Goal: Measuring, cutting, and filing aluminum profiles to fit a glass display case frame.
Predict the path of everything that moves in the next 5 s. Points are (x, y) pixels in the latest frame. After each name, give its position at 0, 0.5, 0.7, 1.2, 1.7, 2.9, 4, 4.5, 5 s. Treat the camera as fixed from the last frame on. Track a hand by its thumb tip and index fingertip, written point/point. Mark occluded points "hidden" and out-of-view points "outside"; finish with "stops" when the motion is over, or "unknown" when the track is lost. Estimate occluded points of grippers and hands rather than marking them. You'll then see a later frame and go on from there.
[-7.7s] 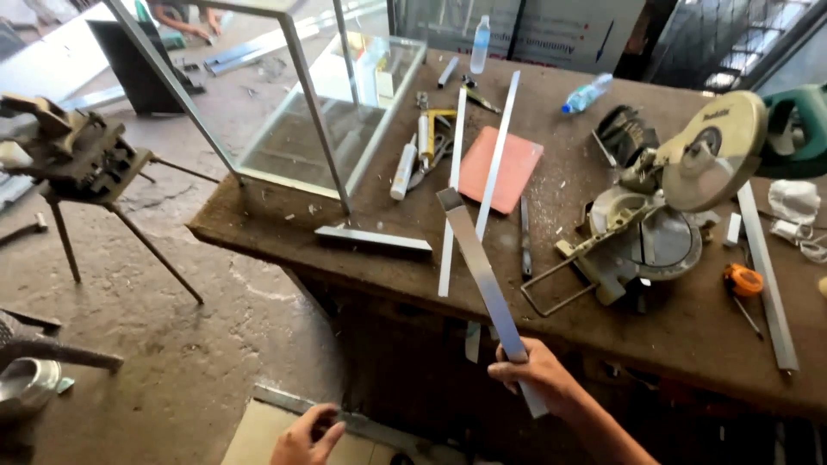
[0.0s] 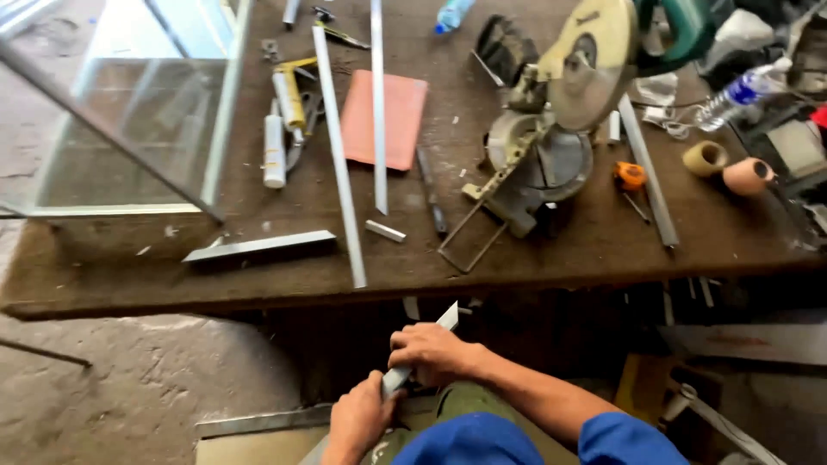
short mitered aluminum square tube: (404, 368) (452, 352) (472, 306) (506, 231) (494, 195) stops
miter saw with green handle: (575, 103) (575, 103) (575, 103) (575, 103) (631, 51) (579, 93) stops
left hand: (403, 394)/(381, 397) (478, 309)/(480, 308) unknown

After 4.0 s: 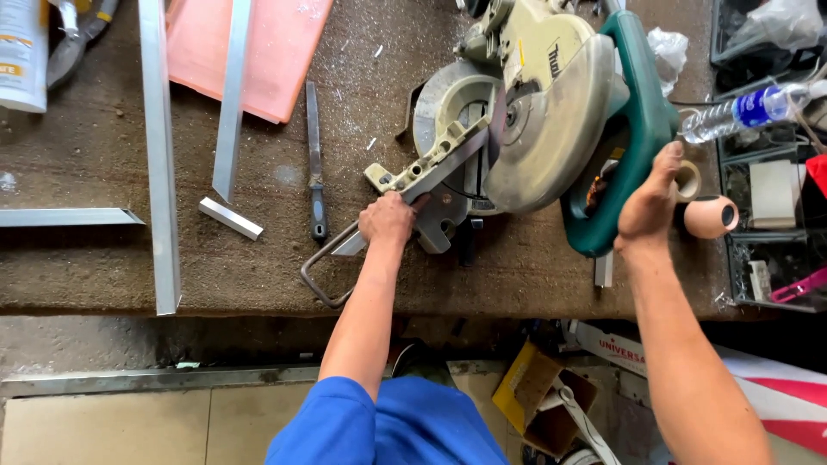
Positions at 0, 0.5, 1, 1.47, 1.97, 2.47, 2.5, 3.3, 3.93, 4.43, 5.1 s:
short mitered aluminum square tube: (413, 191) (413, 190) (413, 190) (414, 189) (411, 190) (411, 189) (413, 190) (160, 423) outside outside outside
flat metal file with dark handle: (314, 161) (314, 161) (314, 161) (314, 161) (314, 161) (314, 161) (314, 161) (314, 161) (236, 226) outside outside
miter saw with green handle: (536, 129) (538, 126) (537, 128) (539, 124) (526, 129) (522, 132) (521, 136) (380, 139) stops
left hand: (430, 190)/(395, 208) (430, 191)/(393, 208) (429, 191)/(393, 208) (431, 191)/(394, 208) (424, 198)/(393, 210) (430, 194)/(394, 209) (429, 195)/(395, 210) (136, 377)/(120, 366) outside outside outside
right hand: (686, 143)/(650, 116) (685, 147)/(650, 120) (675, 155)/(635, 131) (687, 147)/(658, 124) (659, 146)/(644, 149) (627, 179)/(601, 163) (620, 188)/(600, 176) (335, 212)/(336, 170) (209, 254)/(227, 185) outside outside

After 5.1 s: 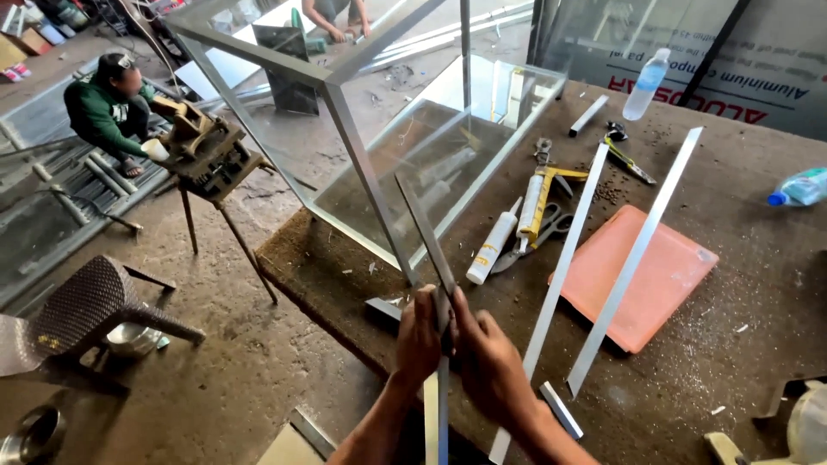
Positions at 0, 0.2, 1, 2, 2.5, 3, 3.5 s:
short mitered aluminum square tube: (437, 385) (430, 377) (442, 309) (396, 293) (361, 330) (338, 357) outside
flat metal file with dark handle: (439, 264) (437, 298) (464, 306) (491, 303) (505, 369) (479, 374) (428, 401)
left hand: (429, 300)/(437, 309) (410, 281)/(438, 313) (434, 284)/(441, 306) (379, 279)/(403, 302) (425, 342)/(453, 336) (427, 344)/(411, 373) (251, 424)/(276, 396)
right hand: (455, 349)/(459, 304) (469, 363)/(465, 318) (491, 376)/(481, 331) (546, 367)/(517, 325) (561, 388)/(509, 367) (529, 387)/(490, 377) (421, 404)/(393, 386)

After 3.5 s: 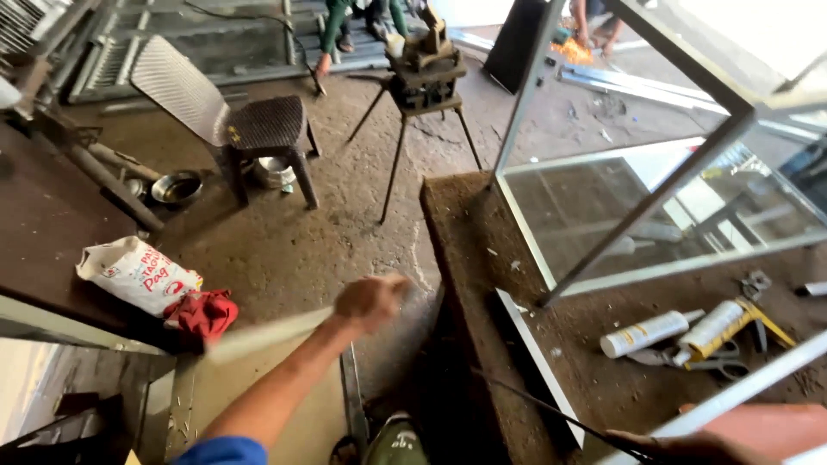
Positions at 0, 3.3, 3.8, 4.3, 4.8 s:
short mitered aluminum square tube: (304, 325) (216, 256) (189, 347) (209, 324) (206, 338)
flat metal file with dark handle: (562, 416) (249, 305) (232, 313) (297, 313) (301, 344)
left hand: (405, 312)/(416, 303) (201, 242)/(230, 269) (205, 250)/(243, 273) (128, 219)/(159, 234) (89, 257)/(132, 245)
right hand: (566, 416)/(537, 378) (251, 384)/(242, 337) (225, 388)/(224, 344) (260, 410)/(284, 376) (296, 432)/(318, 406)

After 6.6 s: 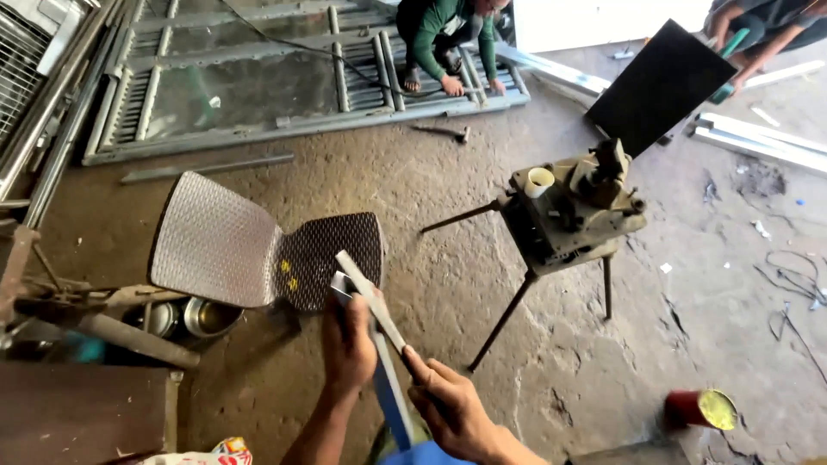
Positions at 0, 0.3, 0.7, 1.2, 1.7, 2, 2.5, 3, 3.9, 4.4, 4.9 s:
short mitered aluminum square tube: (381, 362) (377, 207) (336, 58) (322, 31) outside outside outside outside outside outside outside
flat metal file with dark handle: (386, 323) (364, 157) (334, 48) outside outside outside outside outside outside outside outside
left hand: (355, 301)/(366, 287) (356, 164)/(369, 170) (312, 23)/(325, 40) (305, 7)/(307, 19) outside outside outside outside outside outside outside
right hand: (416, 389)/(408, 348) (399, 206)/(387, 176) (368, 82)/(357, 57) (347, 5)/outside outside outside outside outside outside outside outside

